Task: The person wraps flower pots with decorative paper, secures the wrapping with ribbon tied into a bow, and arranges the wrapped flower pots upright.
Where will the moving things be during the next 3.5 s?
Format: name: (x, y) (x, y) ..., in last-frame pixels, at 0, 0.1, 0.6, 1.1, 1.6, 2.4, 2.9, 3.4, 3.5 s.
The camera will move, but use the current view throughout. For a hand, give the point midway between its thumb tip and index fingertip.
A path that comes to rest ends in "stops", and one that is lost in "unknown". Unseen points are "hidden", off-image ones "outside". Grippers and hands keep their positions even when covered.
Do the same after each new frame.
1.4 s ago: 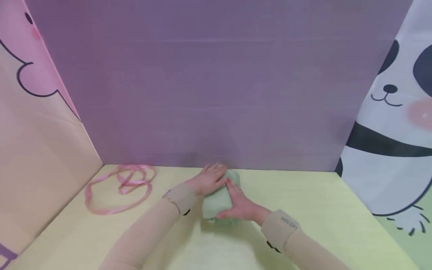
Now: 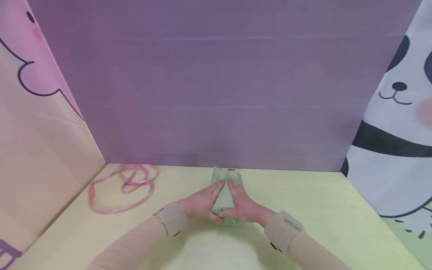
pink satin ribbon: (129, 183) (129, 183) (129, 183) (129, 183) (129, 183) (129, 183) (132, 180) (135, 177) (137, 176)
left hand: (225, 200) (225, 200) (225, 201) (225, 204) (211, 196) unknown

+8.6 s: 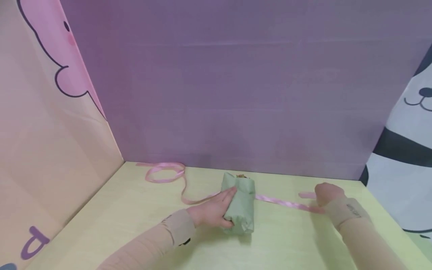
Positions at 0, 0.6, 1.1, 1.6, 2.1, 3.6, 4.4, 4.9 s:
flower pot wrapped in green paper: (239, 205) (238, 204) (238, 204) (239, 204) (237, 204) (234, 204) (235, 195) (228, 182)
pink satin ribbon: (203, 200) (202, 200) (232, 199) (261, 198) (269, 201) stops
left hand: (236, 206) (235, 206) (235, 206) (235, 205) (234, 205) (224, 203) (229, 196) (223, 183)
right hand: (319, 200) (265, 200) unknown

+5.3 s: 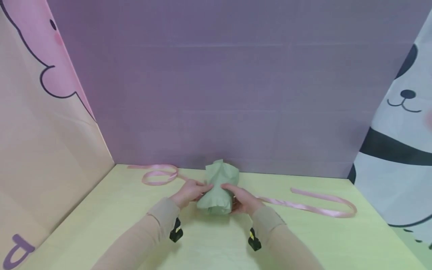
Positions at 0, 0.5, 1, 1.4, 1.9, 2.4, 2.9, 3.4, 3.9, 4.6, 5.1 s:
flower pot wrapped in green paper: (219, 188) (216, 189) (216, 189) (215, 189) (214, 189) (215, 189) (216, 188) (217, 188) (217, 188) (229, 197) (237, 205)
pink satin ribbon: (267, 200) (267, 200) (264, 199) (232, 201) (232, 202) (237, 204) (241, 203) (244, 204) (247, 203) (263, 215) (273, 224)
left hand: (213, 189) (209, 190) (206, 189) (204, 185) (202, 195) (202, 196) (210, 196) (207, 191) (206, 189) (218, 199) (223, 208)
right hand: (225, 189) (221, 190) (226, 188) (221, 186) (217, 184) (219, 188) (222, 189) (222, 188) (225, 189) (241, 200) (249, 207)

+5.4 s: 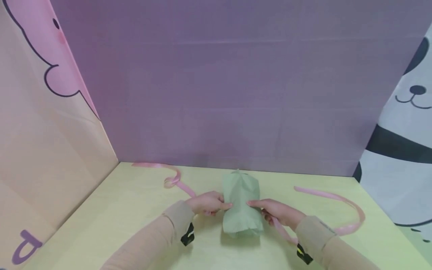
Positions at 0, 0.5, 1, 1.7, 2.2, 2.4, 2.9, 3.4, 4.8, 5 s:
pink satin ribbon: (277, 223) (270, 229) (192, 207) (210, 213) (213, 217) (214, 219) (228, 197) (247, 188) stops
left hand: (228, 209) (226, 206) (228, 205) (166, 201) (175, 181) (198, 172) (251, 158) (254, 158) (247, 213) (247, 213)
right hand: (253, 207) (250, 192) (244, 207) (241, 207) (240, 207) (240, 207) (240, 207) (240, 208) (247, 191) (261, 197)

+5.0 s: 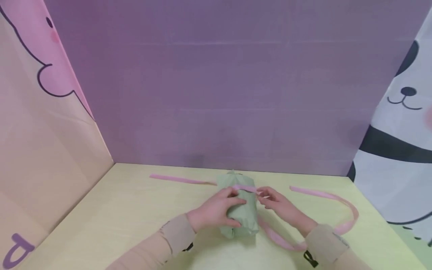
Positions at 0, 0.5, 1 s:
pink satin ribbon: (245, 188) (259, 221) hidden
right hand: (258, 197) (307, 246) unknown

